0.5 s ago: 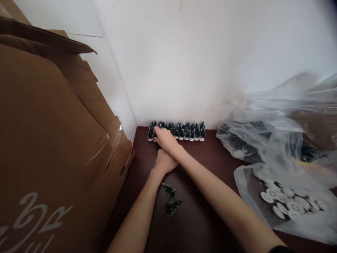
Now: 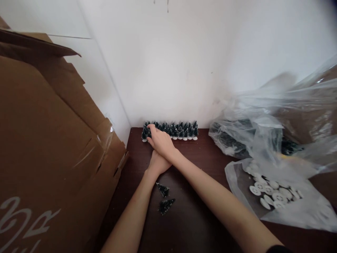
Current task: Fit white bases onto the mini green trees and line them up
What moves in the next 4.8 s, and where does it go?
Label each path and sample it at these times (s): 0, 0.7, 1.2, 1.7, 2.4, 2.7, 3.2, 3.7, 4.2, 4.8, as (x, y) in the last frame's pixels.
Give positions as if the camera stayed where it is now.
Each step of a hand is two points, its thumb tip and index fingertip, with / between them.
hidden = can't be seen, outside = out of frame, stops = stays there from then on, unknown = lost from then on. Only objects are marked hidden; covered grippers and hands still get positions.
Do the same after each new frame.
mini green tree: (163, 190) (163, 190) (163, 190) (163, 190) (169, 193) (172, 196) (180, 174) (184, 160) (189, 163) (186, 152)
round white base: hidden hidden (263, 199) (251, 204) (226, 183) (215, 173) (197, 157) (205, 150) (211, 148) (211, 148)
left hand: (171, 153)/(172, 146) (168, 154)/(169, 150) (175, 153)/(168, 160) (178, 153)/(171, 161) (168, 193)/(178, 181) (172, 193)/(181, 180) (178, 178)/(184, 169) (186, 165)/(184, 154) (189, 165)/(193, 160) (185, 151)/(185, 148)
right hand: (149, 138)/(148, 128) (160, 139)/(152, 138) (212, 141)/(204, 155) (248, 202)/(241, 199) (240, 203)/(238, 202) (199, 176)/(204, 171) (189, 153)/(188, 155) (198, 146)/(194, 150) (202, 144)/(198, 148) (202, 144)/(198, 149)

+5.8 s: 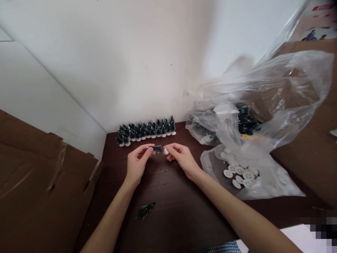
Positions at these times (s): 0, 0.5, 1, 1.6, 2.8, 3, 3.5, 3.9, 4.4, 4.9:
left hand: (154, 148)/(154, 145) (154, 149)/(155, 145) (155, 150)/(157, 147) (157, 151)/(158, 147) (153, 148)/(153, 144) (156, 150)/(154, 144) (161, 153)/(155, 145) (161, 154)/(156, 146) (157, 154)/(160, 143) (161, 159)/(159, 139)
right hand: (166, 146)/(164, 150) (166, 147)/(165, 150) (165, 146)/(165, 150) (166, 147)/(167, 153) (162, 153)/(160, 149) (161, 154)/(161, 150) (161, 155)/(160, 151) (160, 158)/(160, 154) (162, 158)/(163, 152) (160, 160)/(163, 154)

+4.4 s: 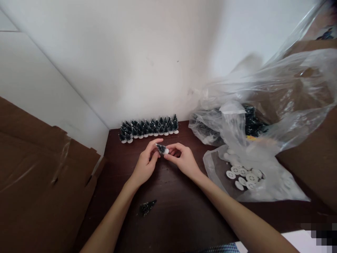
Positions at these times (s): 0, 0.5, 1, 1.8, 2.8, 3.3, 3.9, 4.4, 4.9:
mini green tree: (161, 149) (161, 150) (162, 151) (163, 157) (135, 140) stops
round white base: (166, 151) (166, 153) (164, 156) (163, 159) (135, 143) stops
left hand: (160, 151)/(162, 141) (164, 157)/(162, 137) (162, 158)/(164, 140) (158, 157)/(154, 133) (162, 157)/(164, 144) (166, 157)/(164, 144) (162, 156)/(164, 144) (166, 157)/(164, 145) (166, 157)/(164, 145)
right hand: (165, 156)/(165, 150) (163, 158)/(165, 152) (162, 157)/(163, 150) (166, 161)/(164, 158) (136, 144)/(135, 141) (137, 146)/(138, 141) (134, 143)/(135, 142) (218, 167)/(223, 172) (232, 172)/(224, 170)

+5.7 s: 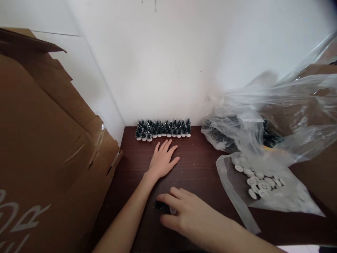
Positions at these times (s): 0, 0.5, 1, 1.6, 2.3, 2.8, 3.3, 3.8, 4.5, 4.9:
mini green tree: (162, 206) (171, 159) (178, 150) (170, 142) (175, 146) (175, 147) (176, 148) (177, 148) stops
round white base: (173, 210) (180, 179) (186, 155) (188, 149) (184, 152) stops
left hand: (178, 158)/(177, 147) (170, 143)/(175, 148) (177, 150)/(179, 147) (174, 145)/(169, 134) (176, 145)/(174, 143) (177, 145)/(174, 143) (179, 146)/(177, 143) (182, 150)/(179, 147) (175, 142)/(172, 146) (176, 143)/(172, 149)
right hand: (166, 226)/(167, 224) (178, 165)/(171, 167) (185, 156)/(181, 155) (190, 147)/(189, 145) (186, 152)/(186, 146) (186, 152)/(186, 147) (185, 153)/(186, 148) (186, 151)/(187, 147) (186, 151)/(187, 148) (186, 152)/(187, 150)

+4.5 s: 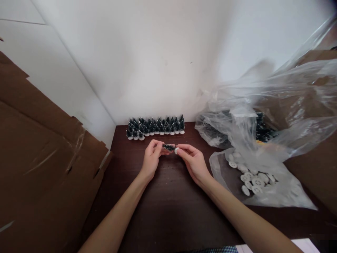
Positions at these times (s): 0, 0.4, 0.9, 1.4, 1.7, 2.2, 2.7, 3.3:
mini green tree: (169, 148) (170, 149) (170, 149) (169, 153) (170, 159) (170, 155) (173, 132) (147, 138)
round white base: (176, 150) (176, 151) (177, 151) (172, 159) (168, 163) (168, 161) (168, 138) (146, 144)
left hand: (164, 141)/(163, 145) (166, 142)/(163, 148) (166, 142)/(163, 148) (169, 144)/(169, 149) (173, 150)/(174, 152) (169, 146)/(171, 150) (174, 154)/(170, 169) (176, 158)/(174, 164)
right hand: (177, 150)/(178, 146) (176, 151)/(178, 149) (177, 151)/(177, 149) (171, 161)/(177, 141) (168, 166)/(168, 146) (170, 164)/(169, 149) (168, 141)/(176, 126) (147, 142)/(143, 135)

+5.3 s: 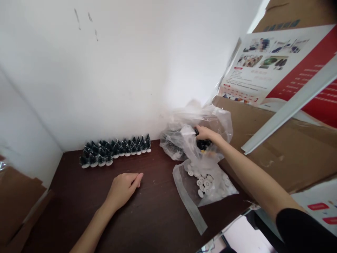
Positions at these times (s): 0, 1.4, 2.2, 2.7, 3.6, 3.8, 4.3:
bunch of mini green trees: (201, 139) (206, 121) (198, 127) (182, 144) (144, 183) stops
left hand: (142, 174)/(136, 189) (142, 173)/(136, 187) (141, 172)/(138, 185) (169, 250)/(175, 230) (133, 170)/(135, 163) (135, 173)/(137, 166) (135, 174)/(137, 169)
right hand: (194, 140)/(193, 128) (202, 118)/(201, 114) (196, 113)/(200, 111) unknown

